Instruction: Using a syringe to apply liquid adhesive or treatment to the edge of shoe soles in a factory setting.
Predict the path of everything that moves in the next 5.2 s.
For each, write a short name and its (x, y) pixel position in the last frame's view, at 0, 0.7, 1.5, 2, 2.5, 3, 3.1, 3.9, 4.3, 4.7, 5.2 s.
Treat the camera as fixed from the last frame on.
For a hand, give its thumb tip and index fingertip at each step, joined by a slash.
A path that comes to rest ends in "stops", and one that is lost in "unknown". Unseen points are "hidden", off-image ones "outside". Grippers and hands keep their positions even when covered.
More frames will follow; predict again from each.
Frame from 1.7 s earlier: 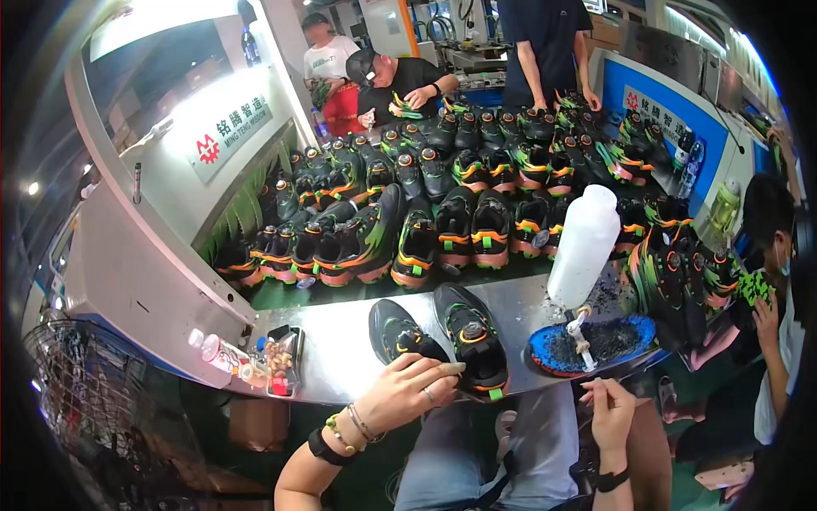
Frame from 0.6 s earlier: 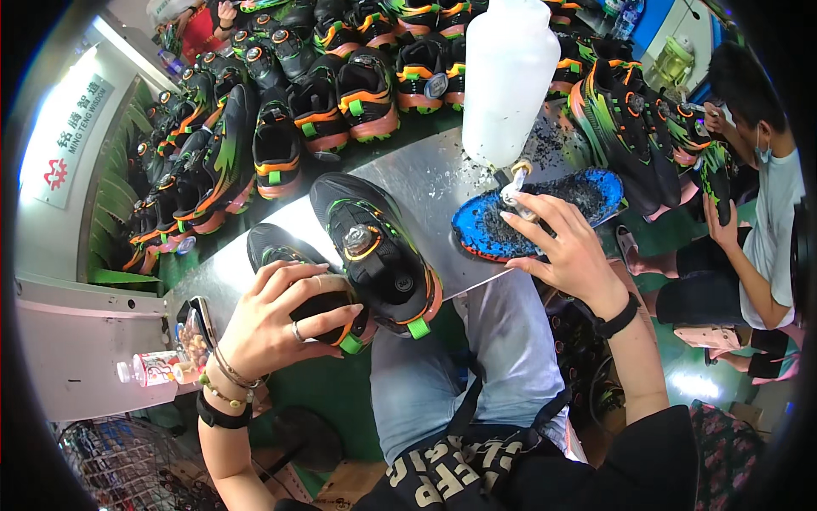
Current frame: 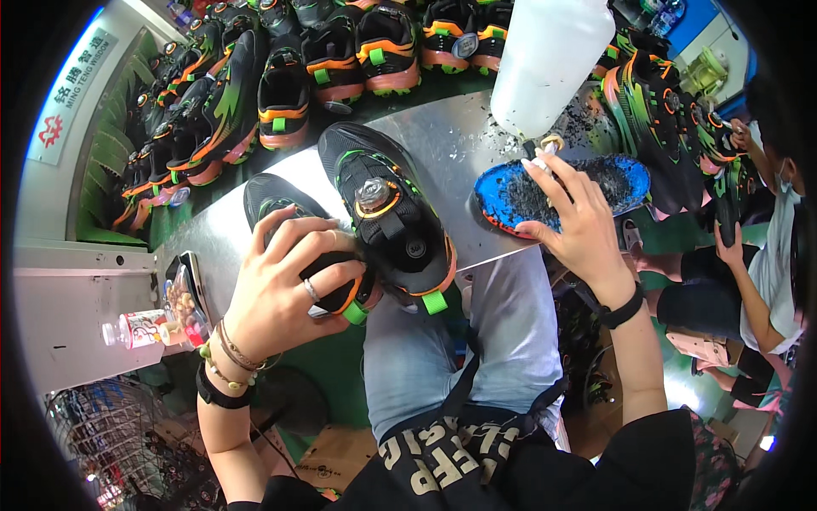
black and green sneaker with round tag: (300, 240) (319, 235) (319, 235) (336, 238) (365, 223) (368, 232) (367, 245) (332, 309) (327, 303) (336, 294) (329, 295)
syringe with clear liquid: (549, 147) (541, 166) (597, 193) (576, 184) (571, 179) (614, 207) (621, 220) (627, 240) (622, 254) (565, 331) (492, 323)
left hand: (339, 311)/(357, 271) (382, 321)/(387, 312) (325, 277)/(328, 229) (321, 322)/(339, 250) (363, 281)/(391, 233) (357, 288)/(382, 225) (361, 289)/(376, 229) (364, 320)/(395, 295) (383, 331)/(409, 321) (384, 328)/(409, 319) (406, 343)/(422, 326)
right hand: (523, 227)/(535, 164) (539, 183)/(540, 157) (597, 232)/(609, 195) (581, 242)/(578, 207) (569, 246)/(569, 215) (616, 267)/(606, 234) (674, 252)/(612, 247) (708, 280)/(636, 290) (705, 294)/(636, 298) (693, 386)/(594, 408) (658, 341)/(531, 395)

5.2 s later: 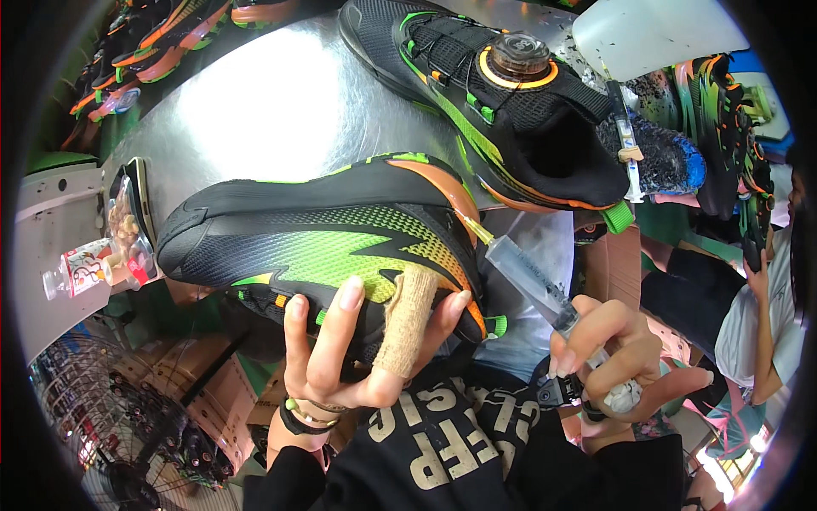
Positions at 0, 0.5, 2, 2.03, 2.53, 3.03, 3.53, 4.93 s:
black and green sneaker with round tag: (325, 243) (327, 243) (373, 171) (372, 171) (336, 183) (321, 186) (307, 183) (352, 207)
syringe with clear liquid: (546, 298) (558, 290) (506, 225) (507, 225) (466, 253) (449, 248) (461, 192) (495, 281)
left hand: (416, 301)/(455, 288) (427, 304)/(466, 286) (365, 183)/(343, 77) (364, 180)/(342, 75) (346, 115)/(283, 67) (321, 102)/(287, 72) (293, 92)/(293, 93) (353, 134)/(323, 91)
right hand: (720, 372)/(582, 401) (740, 335)/(613, 395) (671, 279)/(557, 338) (672, 281)/(556, 338) (645, 347)/(499, 367) (657, 344)/(489, 376) (687, 215)/(563, 314) (702, 396)/(520, 415)

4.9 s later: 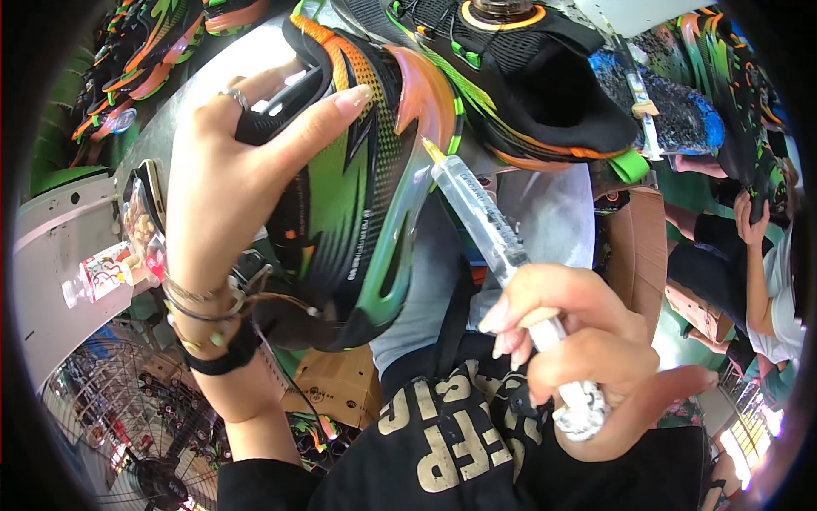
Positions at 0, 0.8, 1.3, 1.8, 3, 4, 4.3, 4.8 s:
black and green sneaker with round tag: (351, 185) (397, 191) (403, 194) (341, 148) (243, 84) stops
black and green sneaker: (511, 70) (511, 70) (511, 70) (511, 70) (466, 68) (501, 149) (486, 157) (466, 142)
syringe with clear liquid: (500, 249) (522, 358) (522, 378) (703, 309) (694, 190) (709, 203) (645, 199) (603, 152)
left hand: (342, 111)/(311, 75) (375, 120)/(273, 121) (375, 119)/(270, 119) (303, 69)/(238, 73) (452, 97)/(544, 68) (495, 230)/(567, 201) (493, 242)/(562, 227) (497, 254)/(565, 242)
right hand: (732, 379)/(534, 397) (664, 436)/(540, 434) (650, 460)/(542, 446) (737, 411)/(675, 389) (734, 231)/(691, 232) (774, 290)/(714, 270) (773, 276)/(687, 303) (769, 211)/(667, 271)

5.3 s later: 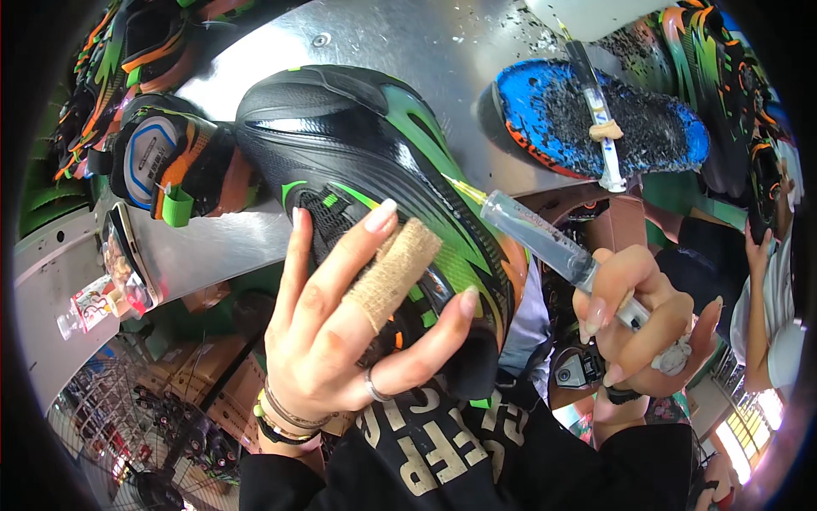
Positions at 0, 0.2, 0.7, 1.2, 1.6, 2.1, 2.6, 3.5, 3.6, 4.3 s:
black and green sneaker: (383, 204) (386, 208) (398, 221) (378, 211) (371, 251) (371, 257) (367, 249) (434, 249) (436, 241) (464, 87)
syringe with clear liquid: (562, 255) (573, 282) (582, 318) (592, 324) (570, 302) (561, 306) (567, 313) (612, 376) (618, 376) (604, 319)
left hand: (405, 303)/(470, 303) (407, 300)/(466, 298) (404, 309)/(459, 302) (454, 330)/(490, 327) (475, 311)/(499, 305) (475, 317)/(500, 307) (476, 317)/(502, 309) (415, 292)/(418, 251) (416, 289)/(410, 232) (428, 156)/outside
right hand: (729, 300)/(607, 395) (692, 324)/(615, 406) (705, 352)/(609, 418) (726, 338)/(613, 420) (643, 330)/(585, 369) (710, 343)/(576, 394) (722, 345)/(587, 370) (723, 436)/(622, 496) (719, 446)/(618, 503) (601, 505)/(533, 430)

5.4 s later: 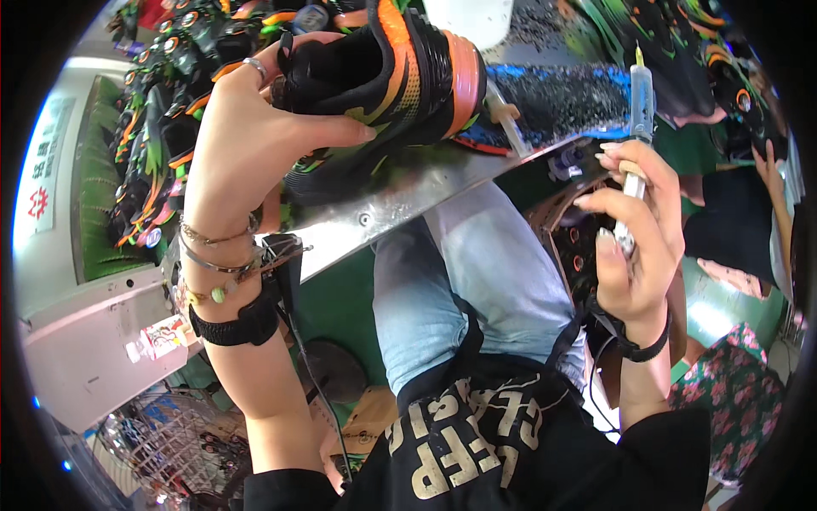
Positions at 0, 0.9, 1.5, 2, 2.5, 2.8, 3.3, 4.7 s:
black and green sneaker with round tag: (203, 215) (203, 215) (203, 215) (203, 215) (203, 215) (234, 222) (234, 227) (239, 301)
black and green sneaker: (377, 96) (398, 221) (364, 200) (344, 162) (331, 142) stops
syringe with clear liquid: (637, 141) (598, 56) (607, 81) stops
syringe with black barrel: (503, 112) (489, 104) (481, 100) (513, 125) (570, 195) (583, 174) (600, 175) (571, 217)
left hand: (353, 131)/(340, 52) (493, 378)/(524, 346) (457, 339)/(452, 288) (397, 185)/(403, 179) (227, 160)/(194, 131) (234, 187)/(219, 182) (250, 269)/(192, 193) (257, 317)/(257, 316)
right hand: (591, 229)/(594, 198) (602, 109)/(591, 92) (510, 152)/(496, 108) (554, 124)/(555, 133) (607, 168)/(569, 194) (643, 155)/(583, 211) (671, 153)/(591, 192) (655, 206)/(584, 209)

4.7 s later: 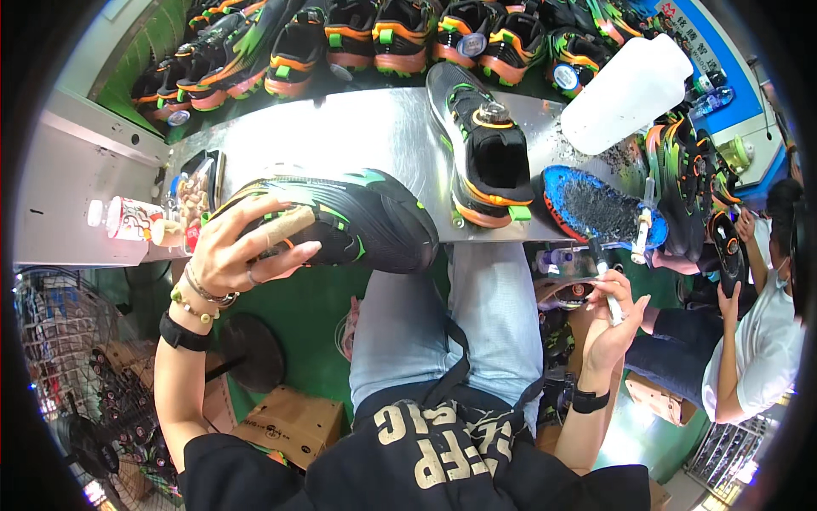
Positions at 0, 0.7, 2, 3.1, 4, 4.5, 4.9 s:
black and green sneaker with round tag: (325, 221) (324, 223) (343, 219) (339, 190) (391, 141) stops
syringe with black barrel: (606, 284) (480, 272) (498, 292) (569, 236) (583, 202) stops
left hand: (293, 251)/(319, 248) (294, 262)/(307, 252) (294, 254)/(310, 236) (289, 222)/(313, 175) (361, 249)/(337, 217) (423, 322)/(421, 292) (423, 303)/(420, 279)
right hand: (647, 300)/(600, 287) (590, 300)/(487, 340) (597, 309)/(501, 365) (555, 256)/(556, 245) (525, 293)/(529, 286) (487, 299)/(485, 285) (486, 307)/(481, 290)

